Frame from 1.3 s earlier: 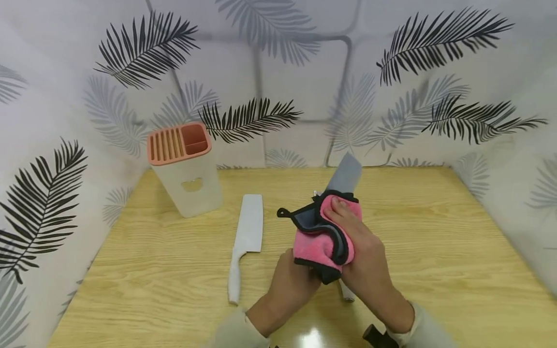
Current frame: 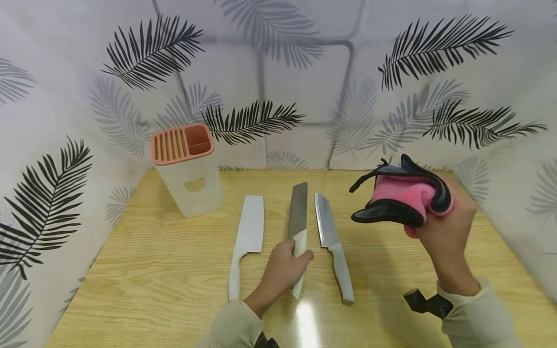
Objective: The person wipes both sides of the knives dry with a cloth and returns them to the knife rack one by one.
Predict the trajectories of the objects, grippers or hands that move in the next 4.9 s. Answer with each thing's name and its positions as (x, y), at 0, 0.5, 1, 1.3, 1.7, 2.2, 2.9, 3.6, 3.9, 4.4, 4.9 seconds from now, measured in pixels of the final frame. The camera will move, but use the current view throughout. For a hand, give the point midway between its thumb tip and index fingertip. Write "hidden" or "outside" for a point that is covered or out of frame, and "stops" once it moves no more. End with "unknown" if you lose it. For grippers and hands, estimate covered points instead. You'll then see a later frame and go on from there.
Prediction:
pink and gray cloth: (402, 196) (395, 200) (390, 204) (388, 206) (388, 208) (385, 206) (370, 205) (343, 189) (321, 213) (309, 229) (316, 216)
white cleaver: (247, 242) (247, 242) (247, 242) (247, 242) (247, 242) (247, 242) (237, 239) (307, 251) (302, 241) (320, 184) (303, 242)
left hand: (306, 249) (299, 239) (299, 242) (293, 245) (289, 245) (250, 238) (238, 247) (309, 258) (309, 256) (304, 245) (295, 264)
right hand: (403, 184) (398, 188) (392, 192) (389, 195) (389, 197) (386, 196) (372, 193) (346, 174) (317, 204) (308, 236) (320, 217)

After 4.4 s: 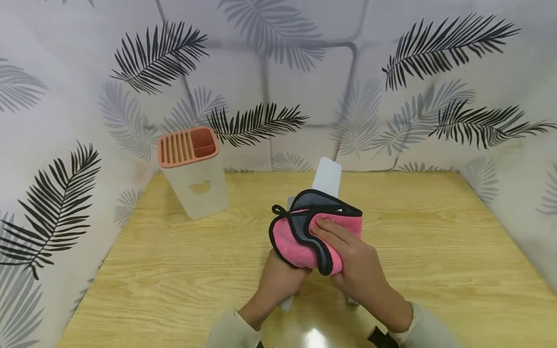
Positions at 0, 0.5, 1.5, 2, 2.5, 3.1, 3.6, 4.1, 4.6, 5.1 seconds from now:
pink and gray cloth: (313, 230) (320, 218) (359, 219) (312, 245) (320, 229) (354, 186) (366, 213) (314, 253) (333, 221) (393, 168)
white cleaver: (324, 186) (307, 243) (323, 249) (333, 211) (344, 173) (324, 248) (319, 244) (323, 195) (313, 252) (326, 244)
left hand: (309, 247) (299, 265) (319, 266) unknown
right hand: (312, 237) (324, 218) (364, 208) (312, 245) (323, 226) (365, 189) (368, 196) (312, 245) (336, 213) (385, 172)

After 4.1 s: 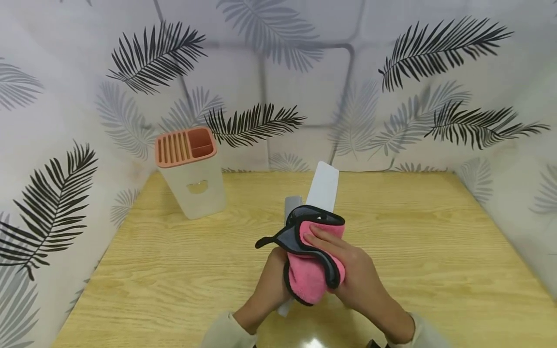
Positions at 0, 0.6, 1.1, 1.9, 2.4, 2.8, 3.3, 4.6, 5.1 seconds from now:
pink and gray cloth: (312, 252) (330, 221) (389, 168) (303, 232) (336, 192) (379, 156) (315, 227) (405, 160) (326, 229)
white cleaver: (320, 195) (310, 252) (323, 244) (313, 174) (310, 226) (326, 211) (331, 172) (323, 216) (329, 192)
left hand: (310, 250) (307, 269) (313, 256) (306, 242) (310, 249) (312, 248) (312, 241) (323, 247) unknown
right hand: (309, 245) (333, 212) (382, 172) (304, 213) (338, 175) (381, 144) (314, 215) (405, 144) (314, 217)

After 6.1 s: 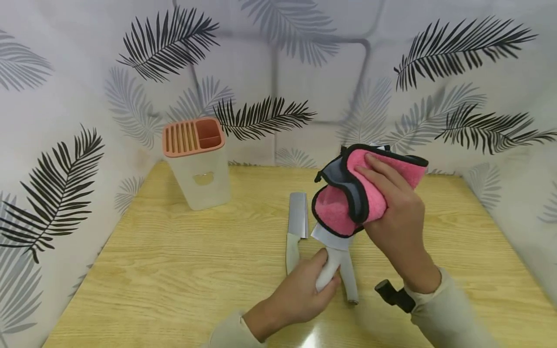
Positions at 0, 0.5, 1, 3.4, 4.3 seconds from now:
pink and gray cloth: (361, 188) (411, 159) (326, 243) (317, 232) (306, 231)
white cleaver: (332, 238) (331, 224) (340, 181) (341, 184) (342, 196)
left hand: (333, 267) (331, 269) (328, 256) (330, 255) (328, 261)
right hand: (349, 178) (409, 149) (322, 226) (321, 215) (308, 213)

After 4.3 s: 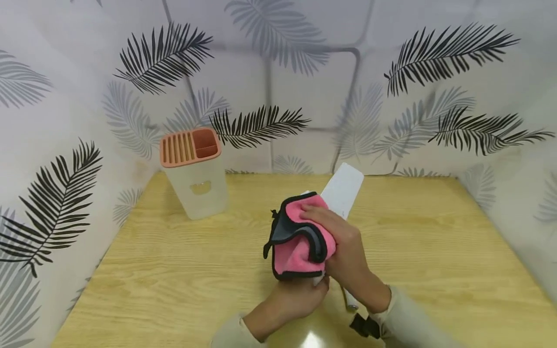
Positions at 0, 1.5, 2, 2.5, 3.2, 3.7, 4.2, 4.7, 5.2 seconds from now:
pink and gray cloth: (301, 236) (407, 202) (410, 215) (413, 227) (414, 234) stops
white cleaver: (337, 200) (277, 229) (264, 227) (263, 233) (262, 242) (263, 248) stops
steel santoku knife with white handle: (351, 301) (351, 301) (351, 301) (351, 301) (351, 301) (351, 301) (351, 301) (351, 301) (332, 248)
left hand: (325, 265) (279, 240) (267, 235) (266, 241) (261, 255) (257, 266) (229, 209) (160, 162) (164, 163)
right hand: (303, 218) (410, 182) unknown

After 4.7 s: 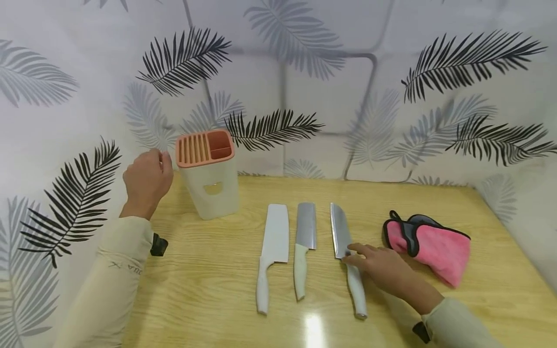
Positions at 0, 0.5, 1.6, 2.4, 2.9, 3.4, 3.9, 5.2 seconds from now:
steel santoku knife with white handle: (346, 254) (345, 254) (232, 101) (183, 120) (184, 139) (183, 145) stops
right hand: (349, 255) (345, 262) (234, 106) (185, 122) (188, 143) (202, 135) (281, 240) (294, 244)

